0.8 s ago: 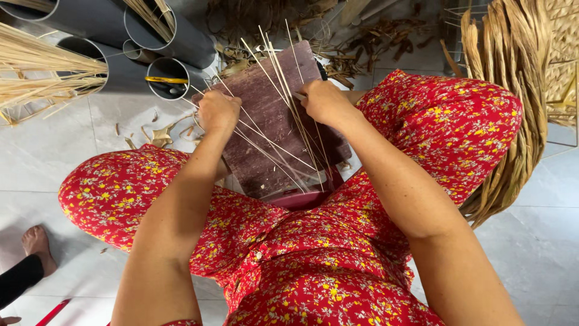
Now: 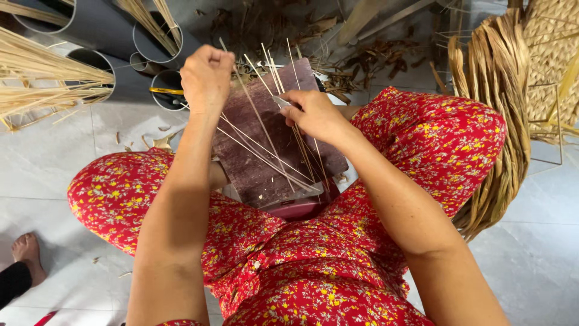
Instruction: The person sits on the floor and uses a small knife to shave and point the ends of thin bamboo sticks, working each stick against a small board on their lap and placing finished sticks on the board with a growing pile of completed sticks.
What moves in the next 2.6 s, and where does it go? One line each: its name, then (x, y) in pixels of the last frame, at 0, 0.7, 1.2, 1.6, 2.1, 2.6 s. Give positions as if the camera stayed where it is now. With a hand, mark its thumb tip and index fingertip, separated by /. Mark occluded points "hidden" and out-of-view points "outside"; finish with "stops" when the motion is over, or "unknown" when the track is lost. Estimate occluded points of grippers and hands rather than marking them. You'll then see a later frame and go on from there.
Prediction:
small knife with black handle: (303, 118) (346, 111) (376, 105) (408, 101) (452, 90) (481, 88)
thin bamboo stick: (258, 116) (317, 80) (351, 65) (378, 62) (389, 66) (376, 77)
left hand: (233, 47)/(229, 54) (289, 126)/(303, 112) (315, 105)/(324, 104) (310, 114)/(318, 114) (300, 118)/(308, 117) (284, 121)/(293, 118)
right hand: (279, 109)/(275, 99) (321, 82)/(307, 78) (357, 71)/(345, 56) (392, 65)/(384, 51) (449, 43)/(440, 30) (491, 36)/(482, 22)

